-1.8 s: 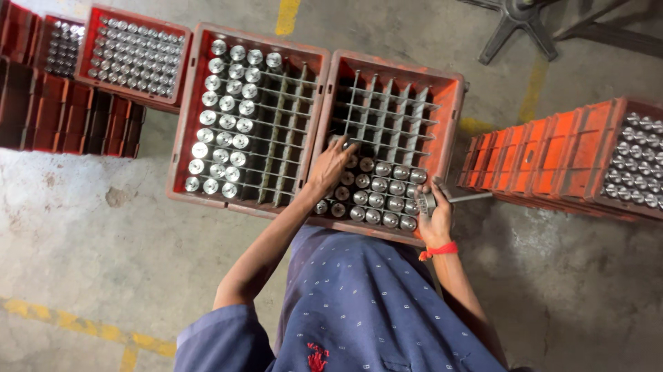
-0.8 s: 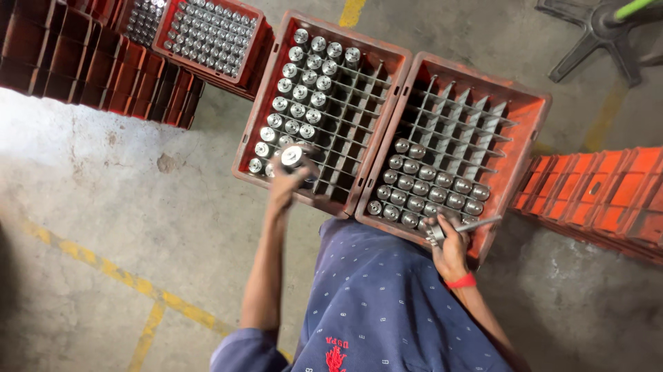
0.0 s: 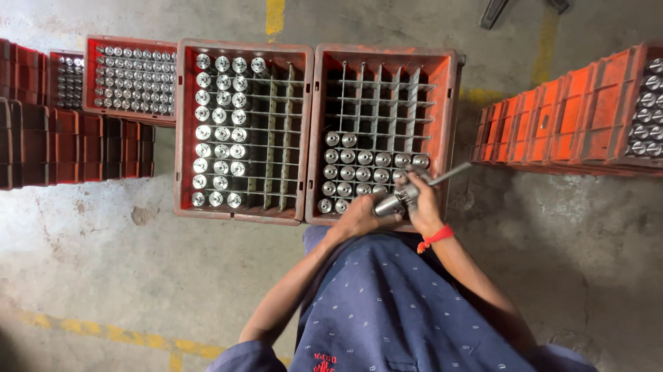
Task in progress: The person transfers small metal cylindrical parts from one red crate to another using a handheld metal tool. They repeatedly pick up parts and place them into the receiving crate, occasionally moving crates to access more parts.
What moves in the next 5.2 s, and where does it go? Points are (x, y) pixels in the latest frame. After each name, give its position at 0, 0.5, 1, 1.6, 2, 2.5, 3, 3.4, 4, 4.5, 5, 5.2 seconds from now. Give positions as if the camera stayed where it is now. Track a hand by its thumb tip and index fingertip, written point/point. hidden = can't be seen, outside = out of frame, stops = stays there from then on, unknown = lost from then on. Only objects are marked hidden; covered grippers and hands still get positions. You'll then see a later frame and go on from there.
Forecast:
metal tool with rod handle: (425, 186) (442, 192) (420, 192) (399, 192) (413, 199) (463, 190) (434, 205) (414, 194) (401, 193) (430, 196) (442, 183) (471, 180)
small metal cylinder: (386, 206) (366, 141) stops
small metal cylinder: (234, 199) (234, 199) (240, 197) (327, 190) (387, 214) (381, 142) stops
small metal cylinder: (220, 183) (220, 183) (220, 183) (220, 183) (220, 183) (220, 183) (220, 183) (223, 180) (327, 187) (392, 207) (403, 200) (398, 147)
left hand: (395, 217)/(385, 196) (350, 169)/(355, 148) (255, 196)/(239, 194) (344, 194)/(337, 186) (396, 229)/(391, 216) (373, 161)/(385, 135) (262, 184)/(248, 167) (238, 181)/(221, 174) (343, 191)/(337, 186) (394, 219)/(393, 201) (408, 212)/(400, 192) (390, 163)/(394, 137)
right hand: (412, 174)/(411, 169) (432, 177)/(431, 172) (409, 182)/(408, 177) (383, 182)/(382, 177) (393, 186)/(389, 182) (453, 176)/(453, 169) (423, 192)/(422, 187) (400, 184)/(398, 178) (385, 183)/(383, 177) (413, 181)/(413, 175) (431, 170)/(430, 164) (460, 164)/(460, 158)

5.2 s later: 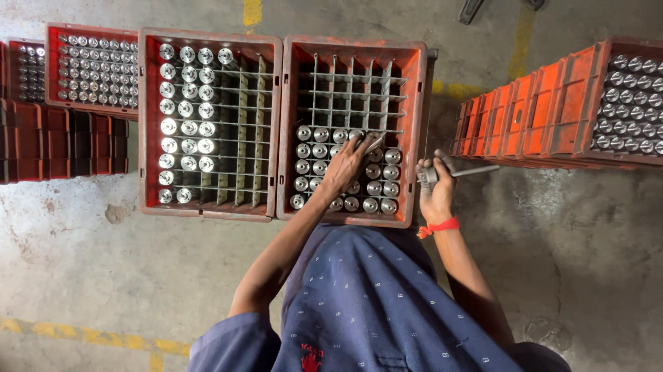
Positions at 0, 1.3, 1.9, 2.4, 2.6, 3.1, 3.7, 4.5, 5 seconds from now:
metal tool with rod handle: (445, 175) (381, 192) (390, 189) (430, 187) (422, 197) (404, 188) (383, 187) (434, 191) (419, 207)
small metal cylinder: (183, 195) (231, 164) (366, 205) (390, 139) stops
small metal cylinder: (166, 178) (166, 178) (166, 178) (166, 178) (166, 178) (161, 180) (349, 206) (304, 114) (305, 114)
small metal cylinder: (165, 195) (165, 195) (165, 195) (165, 195) (165, 195) (165, 195) (165, 195) (165, 195) (178, 191)
left hand: (367, 157)/(370, 132) (254, 165)/(254, 166) (373, 220)/(367, 202) (369, 160)/(388, 135) (318, 174)/(322, 153) (181, 177)/(166, 168) (355, 217)/(349, 199) (305, 127)/(311, 98) (188, 183)/(179, 177)
right hand: (435, 159)/(435, 153) (368, 182)/(366, 176) (376, 178)/(374, 173) (422, 169)/(423, 163) (412, 180)/(414, 174) (392, 178)/(390, 172) (366, 175)/(365, 170) (424, 176)/(423, 170) (406, 192)/(406, 187)

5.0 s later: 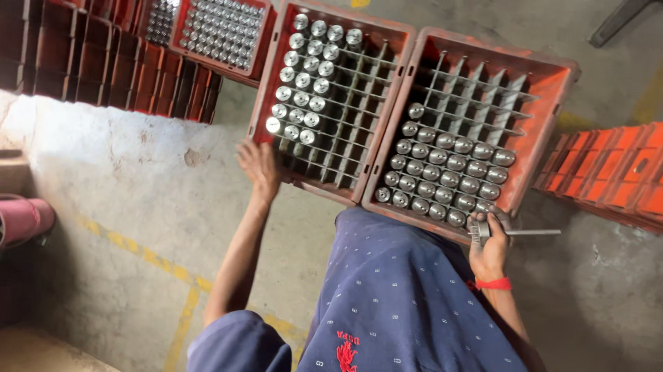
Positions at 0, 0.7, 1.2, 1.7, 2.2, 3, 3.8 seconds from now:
metal tool with rod handle: (499, 232) (470, 219) (472, 215) (528, 218) (496, 229) (463, 207) (524, 208)
small metal cylinder: (276, 155) (294, 155) (439, 221) (430, 155) (432, 116) stops
small metal cylinder: (307, 136) (307, 136) (307, 136) (307, 136) (307, 136) (366, 152) (437, 154)
left hand: (279, 149)/(273, 141) (288, 156)/(296, 145) (441, 235)/(437, 219) (424, 168)/(435, 145) (361, 146)/(369, 129) (383, 164)/(378, 161) (437, 172)/(435, 146)
right hand: (489, 213)/(490, 208) (458, 205)/(458, 199) (458, 196)/(457, 191) (518, 197)/(520, 191) (488, 212)/(489, 206) (450, 194)/(450, 187) (515, 187)/(516, 180)

